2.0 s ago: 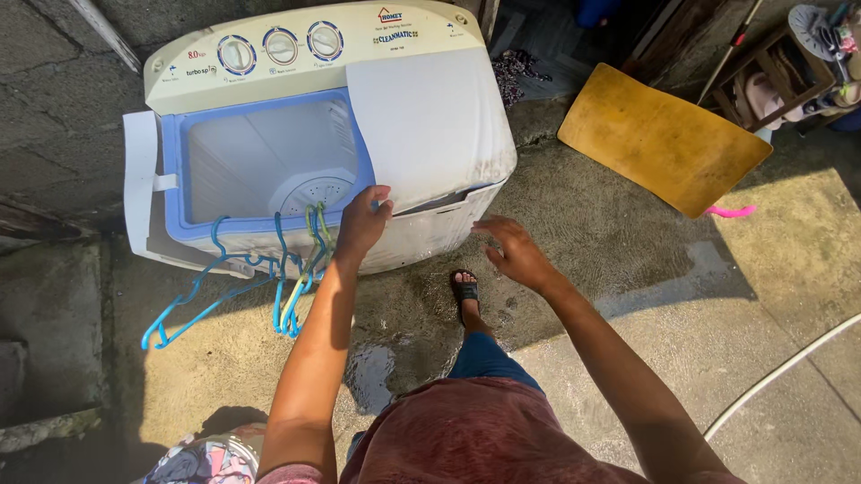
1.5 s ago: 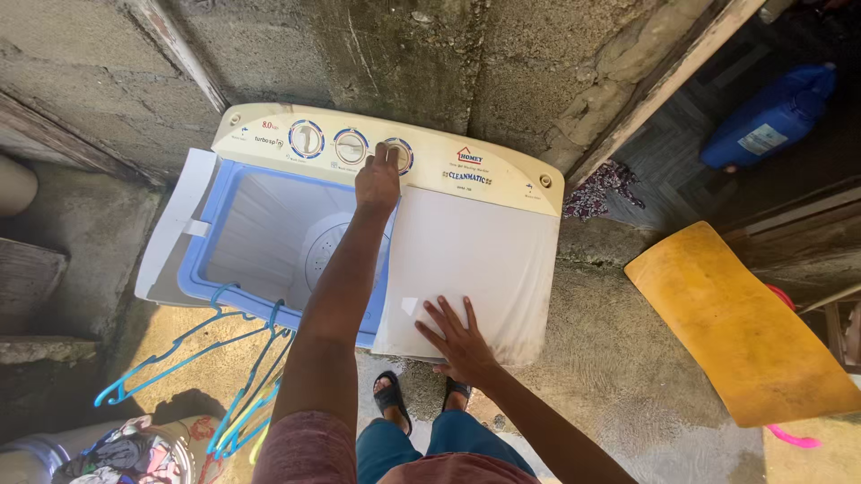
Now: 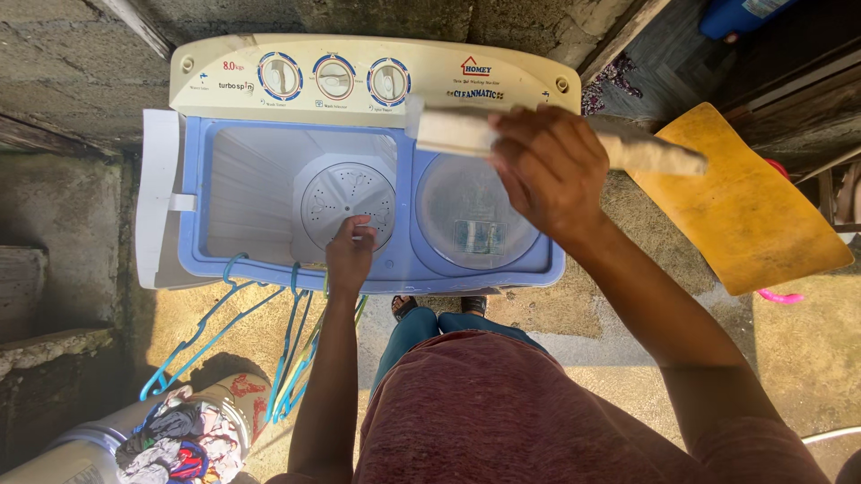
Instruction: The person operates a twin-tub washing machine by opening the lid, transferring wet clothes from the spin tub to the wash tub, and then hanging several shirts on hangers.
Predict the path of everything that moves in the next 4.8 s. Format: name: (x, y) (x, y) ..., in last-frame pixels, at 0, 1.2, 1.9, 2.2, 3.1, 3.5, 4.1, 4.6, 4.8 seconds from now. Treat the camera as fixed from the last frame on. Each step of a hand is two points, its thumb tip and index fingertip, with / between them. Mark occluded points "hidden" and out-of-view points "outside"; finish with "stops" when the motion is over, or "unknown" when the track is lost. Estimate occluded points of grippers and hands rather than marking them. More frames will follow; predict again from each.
white spin tub lid: (552, 141) (546, 67) stops
clear round inner lid: (476, 212) (507, 130) (487, 138) stops
left hand: (366, 234)/(367, 220) (493, 110)/(487, 108) (422, 217)/(398, 188) (423, 219)/(405, 188) (419, 219)/(404, 188) (418, 220)/(404, 187) (450, 254)/(445, 238) (431, 247)/(427, 229) (431, 236)/(435, 221)
right hand: (490, 152)/(503, 148) (552, 211)/(562, 201) stops

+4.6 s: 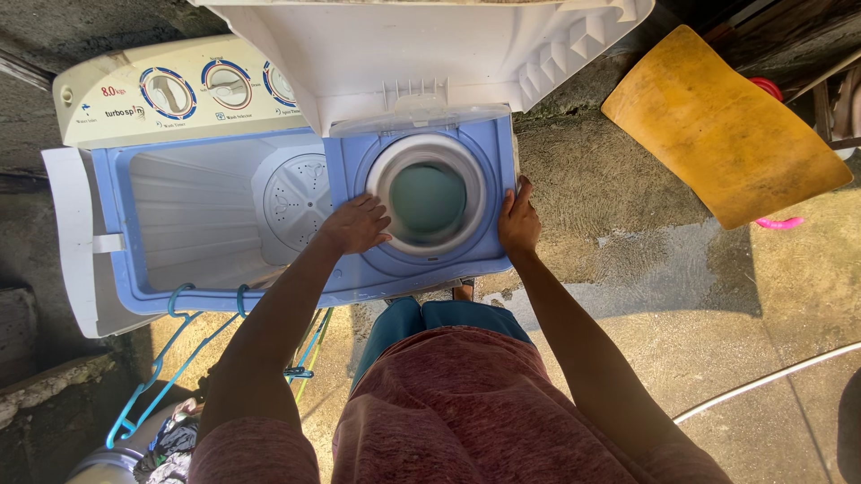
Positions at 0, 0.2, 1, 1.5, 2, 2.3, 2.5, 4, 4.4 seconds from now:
spin timer knob: (281, 81) (281, 81) (281, 81) (281, 81) (268, 66) (281, 65) (278, 69) hidden hidden
left hand: (389, 238)/(385, 218) (386, 227)/(389, 210) (370, 209)/(374, 198) (371, 212)/(375, 201) (294, 85)/(269, 61) (306, 79)/(288, 55) (303, 81)/(292, 60) (419, 225)/(432, 204) (413, 212)/(420, 204)
right hand: (510, 190)/(521, 175) (511, 189)/(522, 175) (472, 210)/(462, 182) (470, 196)/(469, 168) (472, 189)/(470, 163) (473, 191)/(469, 166) (473, 192)/(469, 166) (474, 203)/(476, 175) (480, 193)/(481, 167)

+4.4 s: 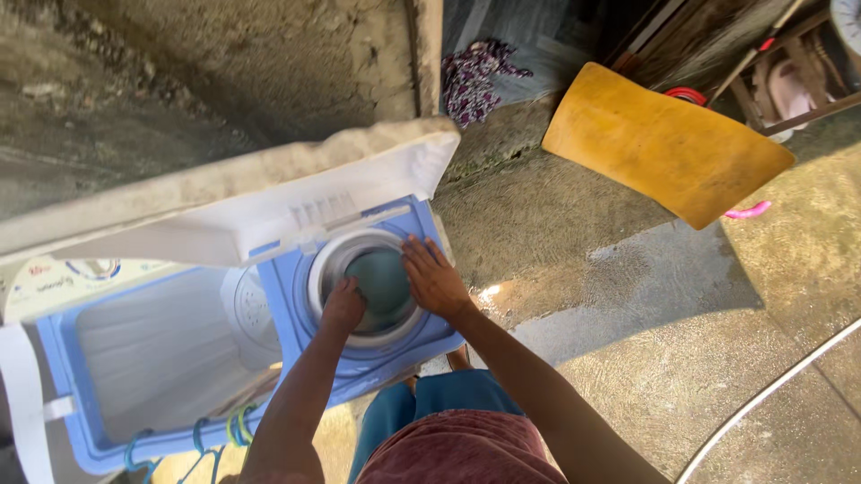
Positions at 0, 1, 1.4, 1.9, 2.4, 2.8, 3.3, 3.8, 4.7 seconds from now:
left hand: (364, 305)/(371, 295) (363, 323)/(366, 299) (369, 322)/(374, 294) (371, 320)/(375, 290) (376, 324)/(375, 292) (379, 330)/(375, 307) (369, 343)/(369, 327) (361, 324)/(355, 321) (392, 342)/(386, 326)
right hand: (409, 279)/(403, 255) (395, 290)/(385, 272) (396, 291)/(386, 272) (398, 294)/(389, 276) (398, 292)/(391, 273) (399, 294)/(390, 270) (399, 295)/(388, 272) (395, 292)/(385, 275) (391, 298)/(378, 276)

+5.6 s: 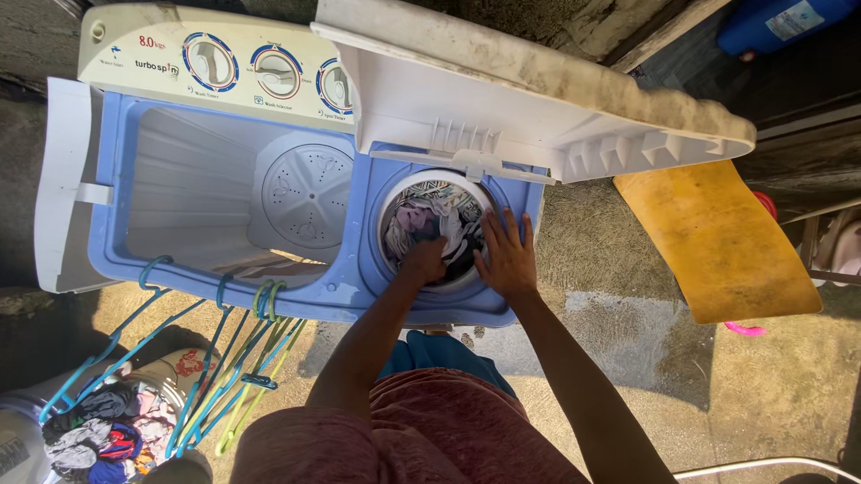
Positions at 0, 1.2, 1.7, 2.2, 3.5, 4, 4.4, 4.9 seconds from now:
dark green and white clothes bundle: (451, 239) (201, 143) (288, 183) (288, 183) hidden hidden hidden hidden
light teal garment: hidden (309, 198) (298, 184) (251, 167) hidden hidden hidden hidden
geometric patterned garment: (451, 206) (451, 206) (451, 206) (396, 217) (324, 174) (209, 178) (214, 111) (214, 111)
mauve garment: hidden hidden hidden hidden hidden (332, 174) (313, 189) (291, 157)
gray clothes bundle: hidden hidden hidden hidden hidden (393, 184) (411, 214) (404, 209)
left hand: (440, 266)/(444, 243) (165, 149)/(145, 126) (218, 205)/(215, 189) (328, 222)/(327, 197) (265, 183)/(260, 164) (222, 175)/(208, 158) (293, 134)/(289, 123) (330, 215)/(326, 166)
right hand: (474, 253)/(485, 218) (207, 207)/(159, 134) (336, 233)/(318, 206) (364, 235)/(359, 212) (406, 227)/(432, 185) (233, 185)/(247, 150) (407, 225)/(431, 178) (404, 221)/(414, 205)

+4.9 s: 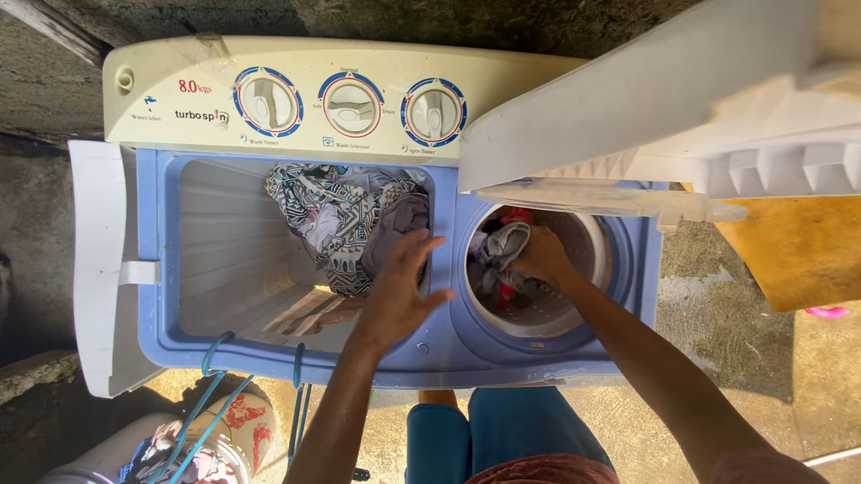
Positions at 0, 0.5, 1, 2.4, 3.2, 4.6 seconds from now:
gray clothes bundle: (500, 253) (320, 184) (346, 220) (346, 220) hidden hidden
pale blue and olive clothes bundle: hidden (497, 237) (532, 234) (348, 204) hidden hidden
white and yellow clothes bundle: hidden hidden hidden (498, 249) (300, 223) (303, 204)
navy and gray clothes bundle: hidden hidden hidden hidden (523, 249) (328, 240)
left hand: (455, 296)/(443, 238) (355, 225)/(287, 159) (423, 314)/(408, 262) (442, 306)/(431, 236) (379, 282)/(366, 217) (421, 304)/(421, 213)
right hand: (500, 265)/(507, 244) (497, 268)/(513, 221) (481, 239)/(488, 228) (509, 245)/(510, 218) (481, 281)/(468, 242) (483, 294)/(495, 300)

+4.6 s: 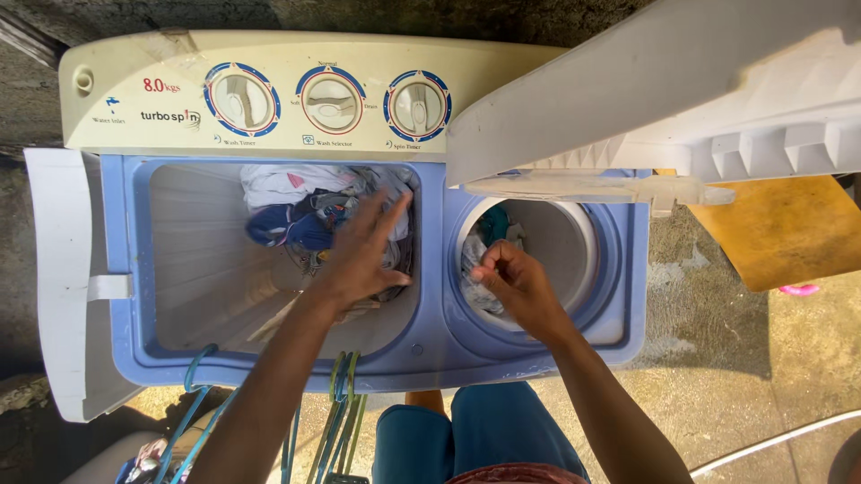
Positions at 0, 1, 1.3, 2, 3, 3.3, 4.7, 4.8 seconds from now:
white and turquoise clothes bundle: (494, 225) (472, 249) (465, 243) (477, 236) (320, 173) (277, 206) stops
black and lilac clothes bundle: hidden (499, 222) (499, 222) (499, 222) (499, 222) (514, 227) (354, 203) (354, 199)
left hand: (413, 284)/(410, 191) (518, 264)/(491, 229) (500, 273)/(481, 244) (490, 262)/(484, 239) (383, 188)/(358, 164) (521, 264)/(523, 201) (344, 224)/(336, 171) (347, 205)/(322, 162)
right hand: (475, 271)/(487, 277) (593, 307)/(589, 305) (590, 289)/(587, 275) (588, 270)/(586, 257) (577, 259)/(575, 256) (582, 266)/(583, 262) (586, 273)/(586, 272) (581, 278)/(579, 278)

